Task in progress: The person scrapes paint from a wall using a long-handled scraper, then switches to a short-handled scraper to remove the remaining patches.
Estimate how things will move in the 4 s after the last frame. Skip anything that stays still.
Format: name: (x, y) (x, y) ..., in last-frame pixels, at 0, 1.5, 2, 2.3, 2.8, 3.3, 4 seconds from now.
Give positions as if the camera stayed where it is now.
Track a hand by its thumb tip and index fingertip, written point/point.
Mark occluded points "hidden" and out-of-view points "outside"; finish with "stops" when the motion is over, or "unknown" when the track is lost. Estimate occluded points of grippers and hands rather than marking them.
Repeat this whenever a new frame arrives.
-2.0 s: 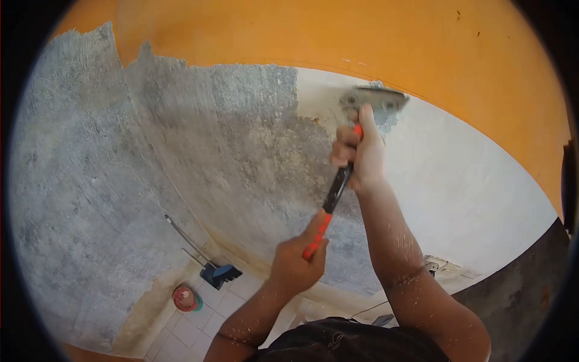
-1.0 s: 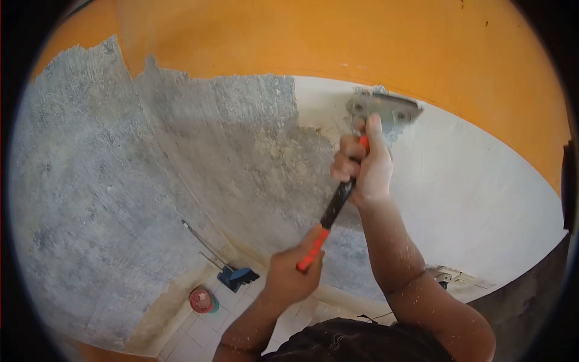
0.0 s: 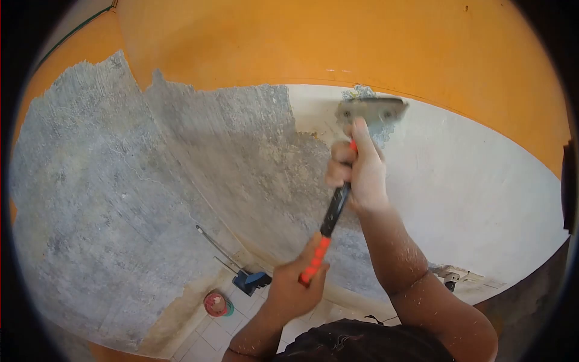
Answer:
paint scraper with black and orange handle: (342, 190) (349, 198) (397, 194) (426, 176) (433, 157) (414, 167) (405, 164)
left hand: (324, 272)/(317, 237) (330, 267)/(322, 237) (404, 287)/(386, 237) (418, 272)/(410, 216) (369, 168)/(346, 132) (363, 175)/(341, 142) (359, 179)/(333, 147)
right hand: (362, 120)/(348, 132) (363, 134)/(353, 146) (395, 166)/(382, 167) (426, 196)/(417, 183) (446, 181)/(436, 136) (425, 184)/(415, 147) (420, 188)/(405, 146)

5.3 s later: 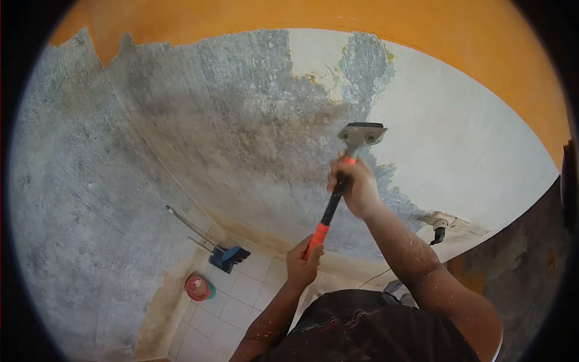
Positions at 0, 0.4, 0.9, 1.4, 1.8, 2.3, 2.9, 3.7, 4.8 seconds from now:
paint scraper with black and orange handle: (338, 189) (317, 192) (321, 167) (330, 165) (336, 170) (335, 153) (340, 162) (342, 159) (354, 140)
left hand: (323, 247)/(322, 238) (294, 254)/(295, 244) (298, 225)/(303, 240) (308, 225)/(316, 235) (317, 229)/(325, 229) (318, 217)/(327, 219) (320, 224)/(330, 233) (323, 226)/(334, 235) (330, 213)/(346, 228)
right hand: (342, 159)/(340, 158) (321, 139)/(327, 156) (320, 118)/(330, 130) (326, 116)/(336, 129) (333, 122)/(342, 135) (330, 104)/(340, 116) (336, 108)/(344, 121) (337, 106)/(343, 120) (358, 79)/(359, 96)

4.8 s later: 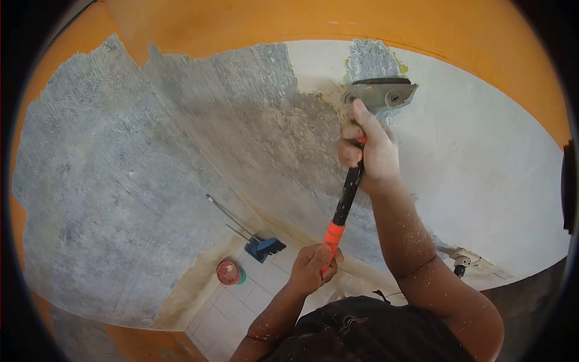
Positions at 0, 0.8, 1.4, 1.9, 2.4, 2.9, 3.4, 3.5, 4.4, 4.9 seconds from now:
paint scraper with black and orange handle: (354, 174) (350, 187) (352, 192) (357, 201) (351, 192) (353, 203) (348, 190) (354, 200) (351, 207) (334, 214)
left hand: (323, 245)/(340, 261) (339, 280)/(324, 255) (343, 277)/(335, 246) (344, 286)/(340, 254) (345, 283)/(336, 251) (348, 284)/(338, 251) (343, 276)/(332, 240) (345, 278)/(336, 243) (342, 287)/(334, 249) (325, 277)/(320, 256)
right hand: (358, 102)/(360, 124) (360, 127)/(345, 136) (382, 122)/(364, 138) (386, 125)/(370, 143) (378, 114)/(362, 134) (381, 124)/(361, 141) (378, 108)/(354, 119) (386, 119)/(362, 134) (391, 123)/(361, 142) (348, 149)/(334, 159)

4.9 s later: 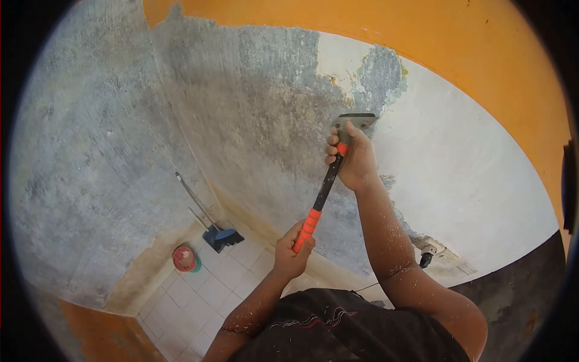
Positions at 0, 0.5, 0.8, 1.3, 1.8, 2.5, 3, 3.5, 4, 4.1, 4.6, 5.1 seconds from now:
paint scraper with black and orange handle: (330, 177) (343, 167) (342, 166) (343, 161) (341, 149) (333, 157) (334, 158) (333, 147) (334, 149) (331, 137) (328, 151) (321, 137)
left hand: (313, 241)/(308, 221) (326, 227)/(318, 205) (326, 226)/(318, 205) (326, 225)/(319, 203) (325, 217)/(317, 194) (312, 216)/(306, 195) (313, 214)/(307, 194) (311, 208)/(304, 189) (316, 213)/(310, 194) (312, 201)/(306, 184) (310, 209)/(304, 188) (306, 199)/(300, 182)
right hand: (352, 122)/(338, 130) (350, 115)/(347, 123) (350, 114)/(347, 123) (349, 114)/(345, 122) (347, 96)/(344, 106) (344, 109)/(337, 114) (342, 111)/(339, 119) (344, 100)/(340, 109) (340, 101)/(335, 109) (338, 87)/(333, 95) (333, 102)/(326, 113) (325, 89)/(321, 101)

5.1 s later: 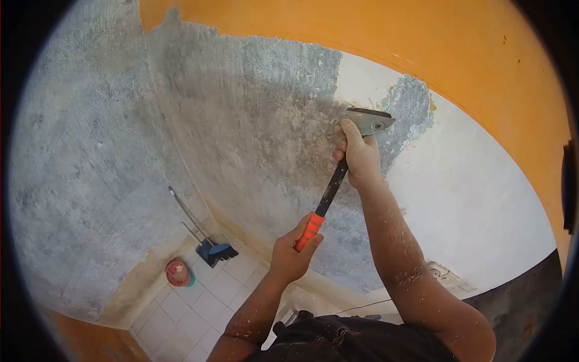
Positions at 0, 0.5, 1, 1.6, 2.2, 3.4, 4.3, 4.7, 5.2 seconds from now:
paint scraper with black and orange handle: (338, 174) (337, 190) (349, 170) (359, 168) (368, 190) (374, 192) (376, 196) (384, 214) (351, 227)
left hand: (321, 239)/(312, 219) (315, 246)/(307, 226) (329, 237)/(319, 214) (342, 240)/(332, 215) (346, 256)/(337, 230) (353, 256)/(348, 231) (354, 263)/(348, 236) (349, 273)/(347, 252) (319, 280)/(318, 261)
right hand: (346, 121)/(339, 132) (344, 140)/(339, 149) (357, 116)/(351, 127) (365, 112)/(358, 126) (378, 133)/(369, 144) (382, 136)/(375, 149) (384, 137)/(376, 150) (404, 168)/(389, 171) (390, 248)/(399, 232)

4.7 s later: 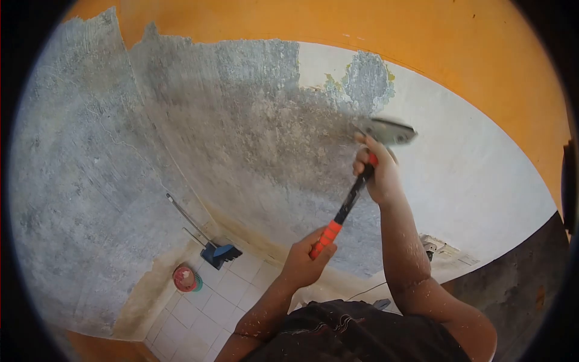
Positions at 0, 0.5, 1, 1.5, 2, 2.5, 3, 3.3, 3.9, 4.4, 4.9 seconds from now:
paint scraper with black and orange handle: (358, 186) (332, 204) (331, 167) (366, 152) (362, 151) (357, 145) (360, 149) (356, 144) (345, 142) (342, 137) (350, 145)
left hand: (332, 248)/(330, 228) (305, 259)/(303, 240) (329, 239)/(328, 218) (375, 243)/(371, 223) (378, 260)/(367, 255) (375, 250)/(363, 248) (381, 252)/(369, 252) (377, 245)/(367, 245) (361, 248)/(346, 253) (359, 248)/(345, 254) (364, 254)/(348, 261)
right hand: (370, 139)/(358, 144) (365, 216)/(375, 200) (349, 144)/(337, 139) (356, 134)/(365, 126) (356, 132)/(358, 126) (355, 129)/(355, 124) (355, 132)/(358, 127) (355, 127)/(353, 121) (342, 126)/(343, 122) (336, 119)/(339, 113) (339, 117)/(344, 113)

